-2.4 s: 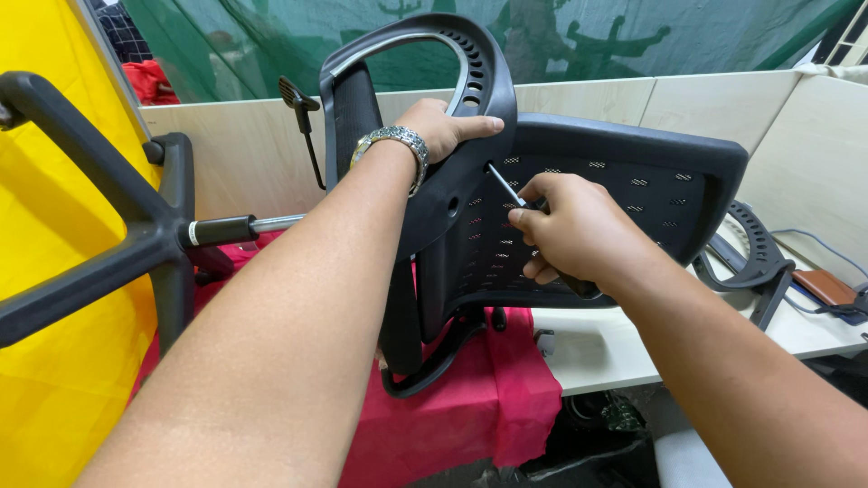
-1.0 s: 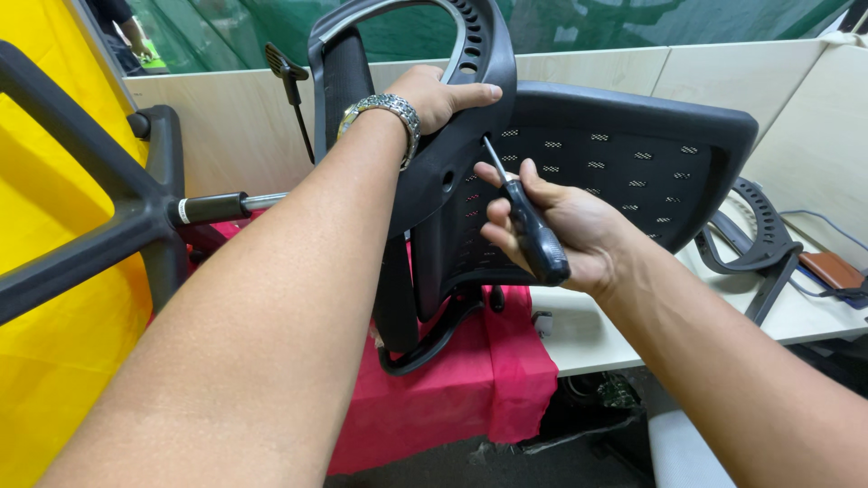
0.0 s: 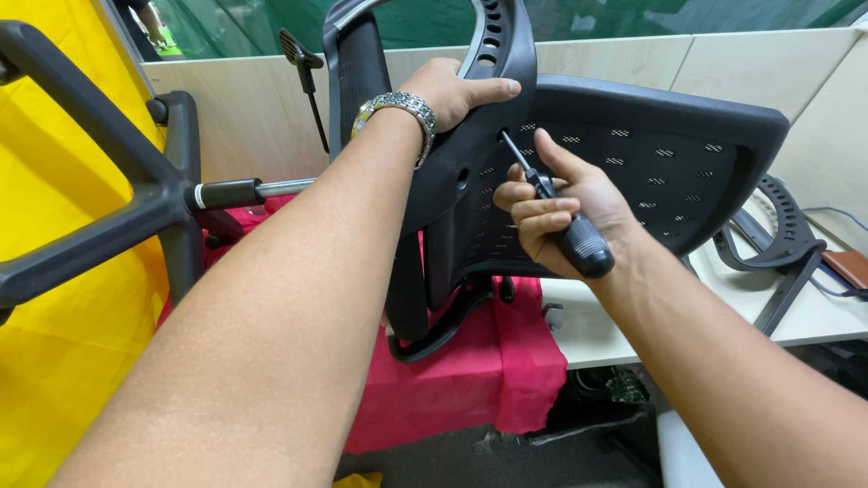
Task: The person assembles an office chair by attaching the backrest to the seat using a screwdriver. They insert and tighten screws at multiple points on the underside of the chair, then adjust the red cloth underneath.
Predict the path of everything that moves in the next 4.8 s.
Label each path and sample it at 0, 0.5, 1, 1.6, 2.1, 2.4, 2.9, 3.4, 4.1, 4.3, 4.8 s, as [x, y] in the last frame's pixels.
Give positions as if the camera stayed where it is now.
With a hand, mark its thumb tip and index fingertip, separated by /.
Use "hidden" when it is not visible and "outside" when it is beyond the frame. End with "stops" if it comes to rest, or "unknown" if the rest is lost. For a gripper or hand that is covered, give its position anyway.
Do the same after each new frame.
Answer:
black-handled screwdriver: [556, 210] [547, 225] [553, 217] [557, 200] [558, 188] [560, 189] [550, 183] [550, 178] [569, 174] [565, 183] [574, 180]
left hand: [518, 91]/[482, 98] [517, 98]/[493, 104] [512, 106]/[474, 55] [501, 158]/[507, 146] [505, 163]/[508, 148] [508, 167]/[504, 140] [496, 148]/[501, 138] [497, 147]/[507, 137] [503, 158]/[507, 143] [502, 161]/[509, 145] [506, 152]/[511, 142]
right hand: [531, 147]/[518, 167] [515, 162]/[503, 183] [527, 151]/[520, 165] [530, 147]/[510, 163] [557, 199]/[566, 181] [595, 185]/[551, 197] [565, 199]/[577, 183] [540, 196]/[574, 177] [562, 207]/[587, 164] [549, 200]/[569, 190] [576, 167]/[570, 173]

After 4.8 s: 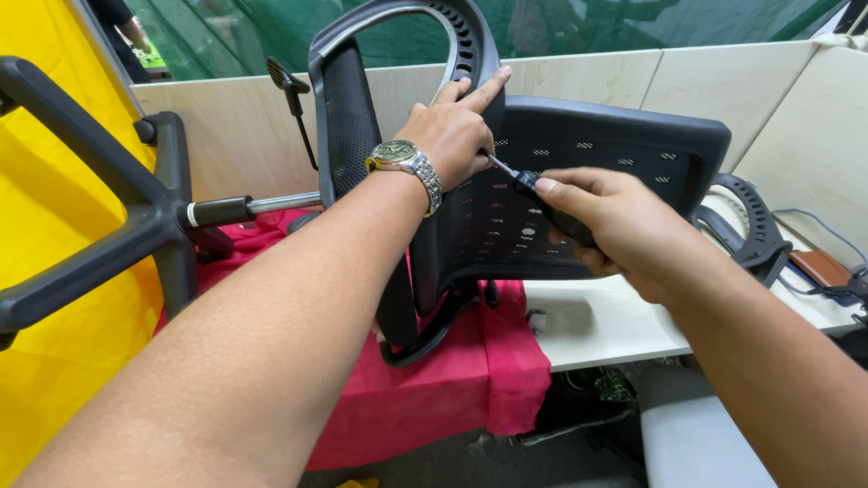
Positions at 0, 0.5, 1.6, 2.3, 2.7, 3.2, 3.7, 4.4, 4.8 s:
black-handled screwdriver: [542, 195] [528, 198] [552, 198] [544, 196] [549, 196] [539, 200] [525, 199] [533, 205] [542, 205]
right hand: [542, 185]/[539, 187] [525, 206]/[523, 191] [571, 182]/[567, 207] [560, 181]/[539, 200] [544, 213]/[559, 182] [561, 184]/[549, 216] [527, 203]/[537, 195] [527, 215]/[544, 220] [551, 197]/[544, 201]

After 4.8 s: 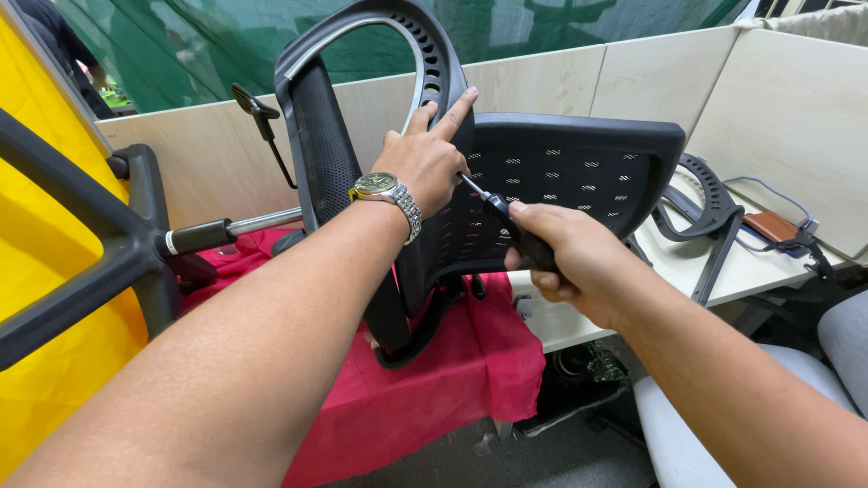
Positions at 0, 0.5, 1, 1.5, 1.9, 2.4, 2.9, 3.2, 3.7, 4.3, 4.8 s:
black-handled screwdriver: [510, 220] [501, 218] [495, 219] [501, 214] [503, 212] [506, 211] [515, 212] [511, 209] [503, 213] [503, 213] [499, 193]
left hand: [452, 183]/[464, 178] [451, 181]/[460, 175] [449, 181]/[461, 177] [451, 178]/[462, 173] [452, 181]/[460, 172] [454, 179]/[462, 170] [457, 179]/[464, 167] [453, 176]/[460, 164] [456, 172]/[463, 165] [452, 181]/[456, 167] [457, 178]/[457, 161]
right hand: [517, 212]/[511, 216] [515, 207]/[507, 231] [492, 231]/[492, 204] [510, 216]/[505, 210] [520, 196]/[508, 208] [505, 236]/[510, 195] [529, 205]/[524, 226] [519, 212]/[499, 215] [502, 222]/[498, 198] [506, 201]/[495, 215] [485, 208]/[487, 183]

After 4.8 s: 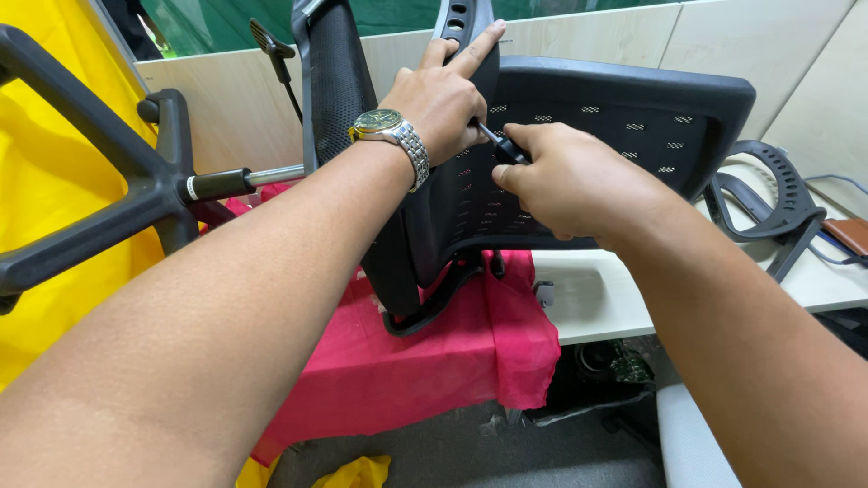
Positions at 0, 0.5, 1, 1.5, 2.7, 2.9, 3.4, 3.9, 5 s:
black-handled screwdriver: [514, 155] [512, 172] [506, 179] [510, 164] [491, 163] [496, 176] [507, 168] [521, 175] [563, 283]
left hand: [475, 140]/[477, 121] [474, 141]/[479, 124] [471, 142]/[474, 124] [470, 137]/[473, 123] [465, 138]/[472, 123] [465, 135]/[471, 122] [470, 136]/[476, 123] [470, 139]/[481, 128] [493, 180]/[483, 187]
right hand: [495, 169]/[503, 144] [503, 151]/[499, 172] [508, 153]/[483, 144] [522, 137]/[503, 161] [495, 163]/[496, 164] [510, 155]/[491, 176] [508, 179]/[512, 189] [530, 150]/[502, 172] [577, 300]/[562, 284]

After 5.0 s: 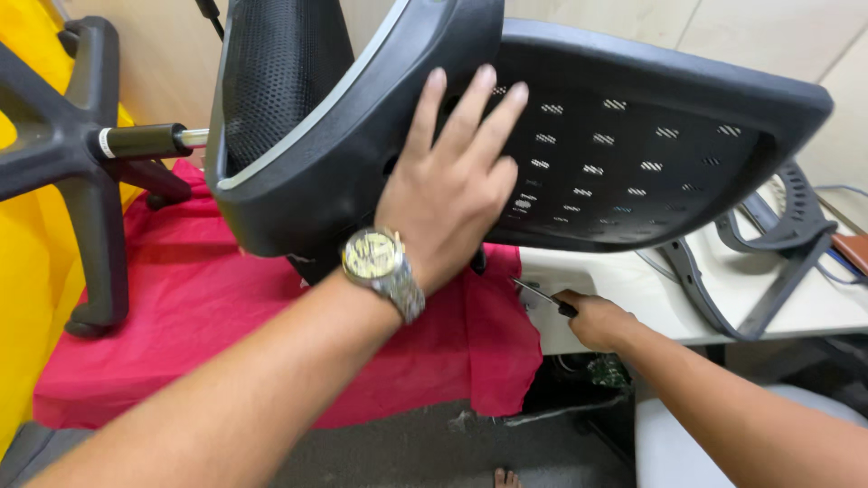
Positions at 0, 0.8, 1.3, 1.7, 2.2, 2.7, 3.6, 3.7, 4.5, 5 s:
black-handled screwdriver: [559, 304] [522, 260] [572, 260] stops
red cloth: [264, 305] [264, 305] [264, 305] [441, 311] [451, 334] [418, 306] [340, 326] [339, 329] [333, 341] [332, 332]
left hand: [490, 190]/[475, 197] [504, 295]/[502, 264] [490, 271]/[481, 227] [514, 306]/[494, 268] [510, 323]/[498, 309] [506, 308]/[496, 285] [456, 377]/[452, 345] [453, 382]/[452, 349] [475, 375]/[468, 348] [431, 484]/[432, 472]
right hand: [572, 323]/[555, 298] [522, 265]/[525, 242] [501, 240]/[505, 210] [498, 256]/[497, 228] [525, 279]/[516, 244] [483, 251]/[476, 237] [516, 310]/[512, 292] [524, 314]/[518, 296] [532, 309]/[525, 268] [543, 314]/[551, 256]

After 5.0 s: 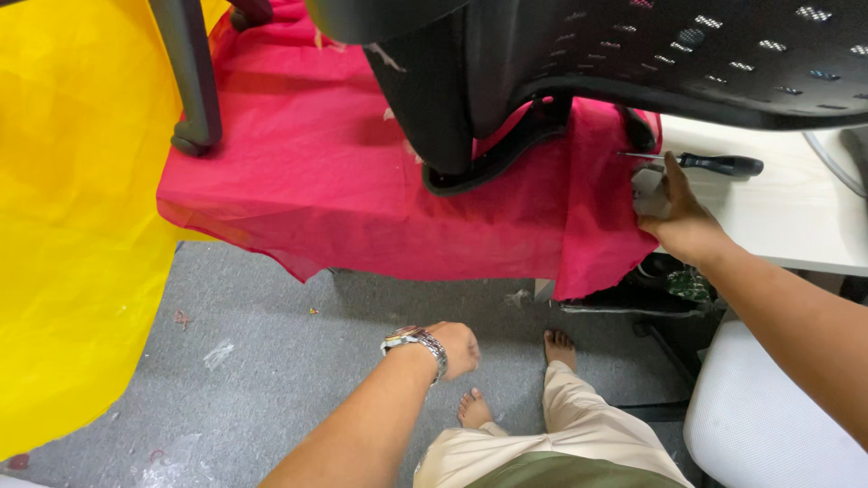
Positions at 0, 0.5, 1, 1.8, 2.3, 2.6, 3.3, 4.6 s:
red cloth: [393, 197] [384, 208] [364, 193] [364, 193] [364, 193] [364, 193] [364, 193] [499, 208]
left hand: [472, 366]/[474, 358] [456, 403]/[455, 377] [476, 442]/[480, 417] [495, 285]/[502, 251] [510, 219]/[513, 186] [529, 212]/[537, 176] [565, 49]/[559, 16] [499, 208]/[474, 179]
right hand: [638, 222]/[668, 153] [612, 266]/[627, 216] [707, 304]/[690, 282] [533, 347]/[537, 303] [553, 352]/[552, 315] [586, 254]/[586, 216] [554, 150]/[545, 139] [569, 86]/[556, 88]

